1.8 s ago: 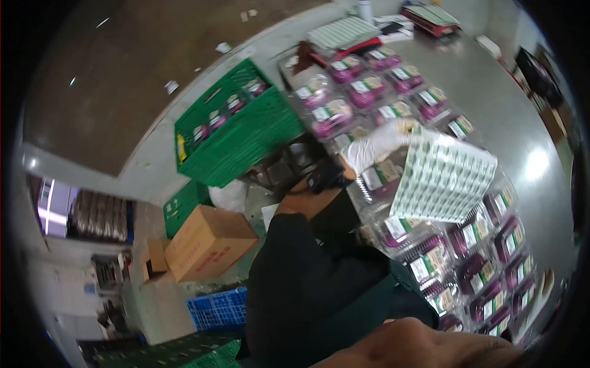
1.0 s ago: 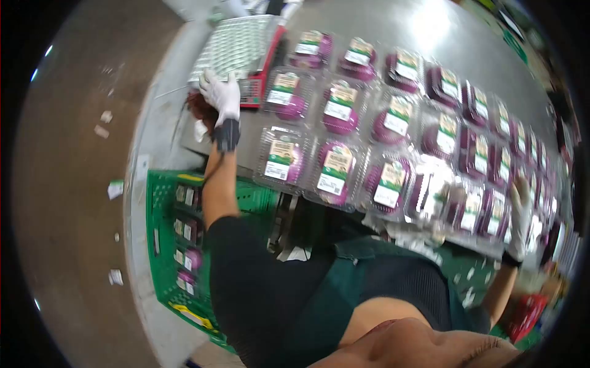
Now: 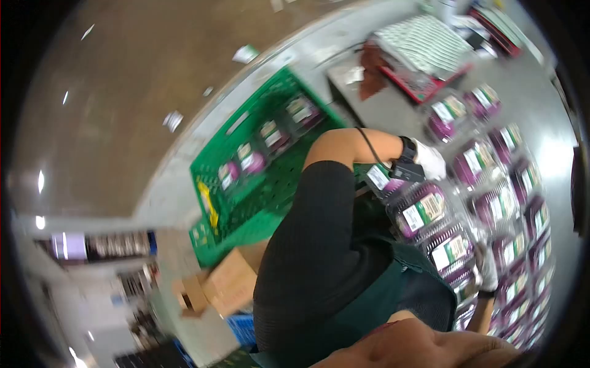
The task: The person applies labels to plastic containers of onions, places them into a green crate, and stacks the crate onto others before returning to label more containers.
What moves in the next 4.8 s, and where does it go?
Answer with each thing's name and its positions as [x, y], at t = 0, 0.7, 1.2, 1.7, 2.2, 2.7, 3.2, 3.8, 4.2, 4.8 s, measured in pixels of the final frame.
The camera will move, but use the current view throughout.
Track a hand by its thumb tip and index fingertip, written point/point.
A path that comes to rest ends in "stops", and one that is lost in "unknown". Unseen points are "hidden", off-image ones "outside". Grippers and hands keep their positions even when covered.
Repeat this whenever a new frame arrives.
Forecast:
pair of onion containers: [406, 198] [224, 195] [243, 204] [255, 201] stops
pair of onion containers: [456, 267] [427, 167] [286, 159] [299, 166] hidden hidden hidden [301, 165] stops
pair of onion containers: [461, 143] [461, 143] [461, 143] [461, 143] [458, 145] [421, 159] [432, 173] [228, 142] [241, 166] [229, 160]
pair of onion containers: [501, 225] [501, 225] [501, 225] [501, 225] [501, 223] [487, 233] [481, 240] [329, 116] [282, 124] [273, 115]
left hand: [436, 180]/[435, 177] [208, 165]/[207, 153] [237, 189]/[236, 190] [245, 179]/[245, 180] [471, 127]/[481, 119] [463, 151]/[470, 140] [449, 146]/[449, 139] [204, 150]/[202, 149] [213, 148]/[215, 146] [235, 173]/[221, 156]
right hand: [476, 251]/[476, 246] [462, 158]/[458, 132] [262, 138]/[268, 137] [291, 147]/[298, 145] [517, 211]/[524, 209] [506, 218]/[511, 209] [508, 211]/[506, 210] [338, 78]/[338, 76] [253, 105]/[256, 104] [259, 140]/[257, 121]

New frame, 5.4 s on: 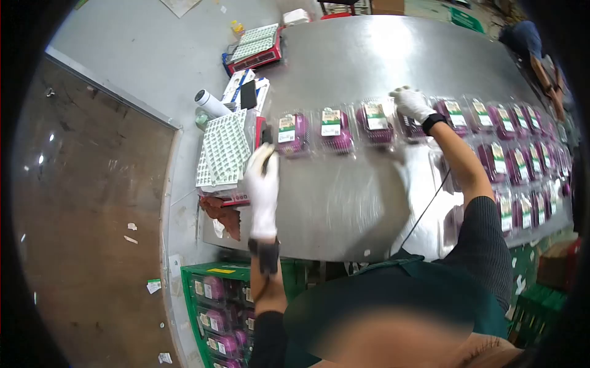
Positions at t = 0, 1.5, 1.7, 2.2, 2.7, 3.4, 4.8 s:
green plastic crate: [230, 308] [230, 308] [230, 308] [230, 308] [230, 308] [238, 335] outside
pair of onion containers: [313, 131] [205, 349] outside [270, 356] outside [265, 367] hidden
pair of onion containers: [392, 122] [236, 279] [224, 340] [246, 310] [243, 323] [239, 329] hidden
left hand: [272, 156]/[271, 148] [199, 358]/[195, 357] outside [242, 357]/[245, 356] [252, 358]/[234, 355] outside [518, 339]/[516, 339]
right hand: [394, 100]/[392, 96] [228, 266]/[228, 263] [195, 336]/[197, 330] [222, 317]/[223, 313] [240, 327]/[224, 323] [219, 321]/[209, 314] outside

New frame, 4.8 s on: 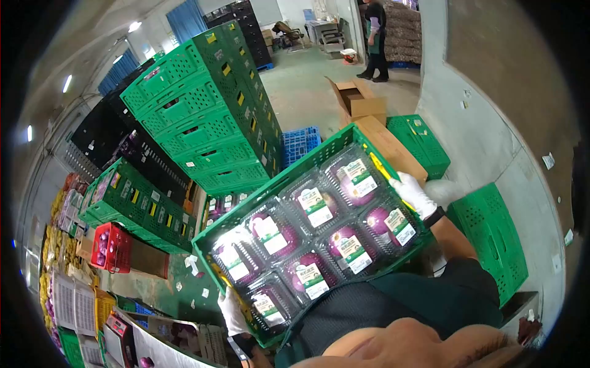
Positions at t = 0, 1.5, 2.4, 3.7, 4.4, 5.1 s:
green plastic crate: [312, 235] [220, 203] [220, 209] [225, 197] [229, 189] [237, 184]
left hand: [228, 286]/[232, 286] [179, 196]/[180, 197] [178, 218]/[177, 218] [192, 212]/[193, 217] [219, 205]/[217, 209] [338, 189]/[340, 200]
right hand: [390, 180]/[391, 178] [252, 175]/[253, 177] [259, 192]/[260, 195] [247, 216]/[253, 210] [248, 207]/[258, 205] [366, 231]/[371, 233]

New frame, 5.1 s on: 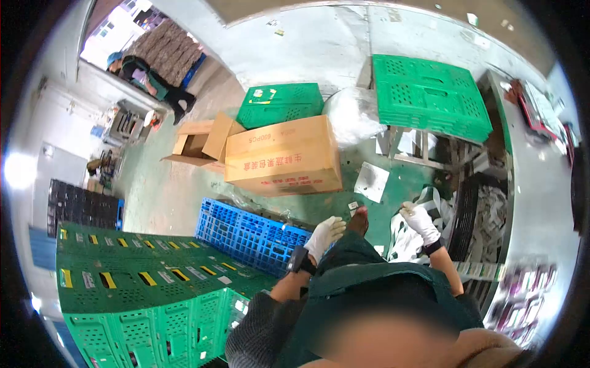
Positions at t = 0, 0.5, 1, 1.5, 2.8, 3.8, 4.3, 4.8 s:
green plastic crate: [429, 94] [413, 79] [426, 71] [435, 76] [434, 78] [427, 89] stops
pair of onion containers: hidden hidden hidden hidden hidden [530, 285] [514, 312] [528, 277]
pair of onion containers: hidden hidden hidden hidden hidden [524, 328] [484, 358] [514, 329]
left hand: [336, 218]/[346, 220] [353, 113]/[360, 117] [397, 86]/[398, 90] [412, 73]/[408, 75] [385, 74]/[378, 73] [508, 150]/[508, 155] [507, 310]/[518, 311] [525, 266]/[531, 270]
right hand: [401, 212]/[403, 206] [434, 95]/[435, 94] [429, 93]/[429, 89] [433, 66]/[431, 62] [492, 95]/[494, 93] [512, 232]/[518, 233] outside [501, 329]/[506, 328]

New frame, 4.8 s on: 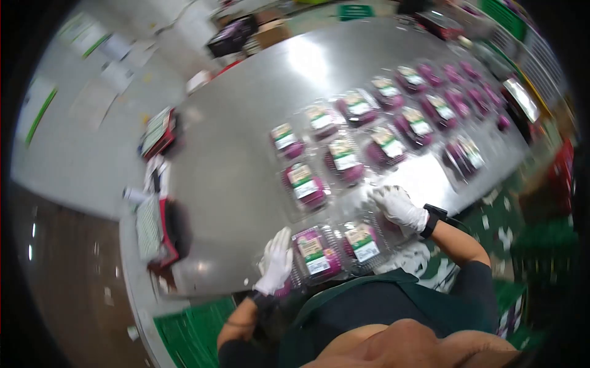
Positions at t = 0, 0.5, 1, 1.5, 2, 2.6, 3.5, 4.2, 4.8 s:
pair of onion containers: [302, 259] [299, 263] [208, 308] outside outside outside hidden outside outside
pair of onion containers: [376, 235] [380, 229] [262, 275] [177, 346] [196, 333] [186, 339] hidden [192, 337] [192, 337]
pair of onion containers: [324, 173] [324, 173] [324, 173] [324, 173] [324, 173] [324, 173] [313, 195] [301, 227] [171, 353]
pair of onion containers: [401, 138] [401, 138] [401, 138] [401, 138] [401, 138] [401, 138] [387, 161] [380, 176] [191, 289]
left hand: [293, 251]/[290, 231] [290, 236]/[291, 236] [195, 328]/[192, 326] outside outside outside [320, 189]/[309, 166] [283, 207]/[278, 209] [158, 358]/[159, 360]
right hand: [379, 206]/[373, 194] [364, 208]/[362, 205] [259, 255]/[252, 255] [157, 352]/[156, 349] [180, 347]/[170, 345] [175, 361]/[169, 356] [398, 147]/[413, 127] [367, 151]/[368, 150] [167, 276]/[168, 275]

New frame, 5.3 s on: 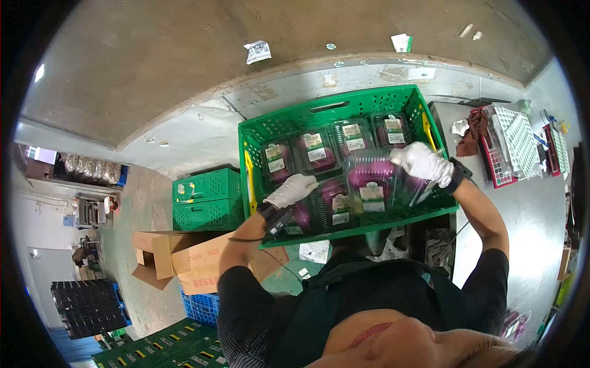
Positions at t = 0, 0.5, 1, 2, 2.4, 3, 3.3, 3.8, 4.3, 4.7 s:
pair of onion containers: [506, 337] [506, 337] [506, 337] [487, 338] [476, 326] [504, 295] [380, 176] [301, 155] [307, 139] hidden
pair of onion containers: outside outside outside [475, 367] [471, 366] [501, 329] [486, 248] [378, 134] [385, 124] hidden
left hand: [316, 185]/[310, 183] [321, 182]/[319, 172] [487, 317]/[491, 309] [488, 347]/[503, 336] [493, 328]/[494, 325] [506, 298]/[512, 298] [390, 189]/[386, 185] [287, 124]/[287, 122] [313, 164]/[306, 132] [440, 305]/[446, 298]
right hand: [395, 161]/[397, 160] [388, 176]/[394, 175] [491, 347]/[492, 343] outside [485, 361]/[487, 354] [514, 340]/[513, 341] [522, 258]/[521, 258] [374, 103]/[371, 94] [373, 149]/[377, 127] [471, 336]/[487, 323]

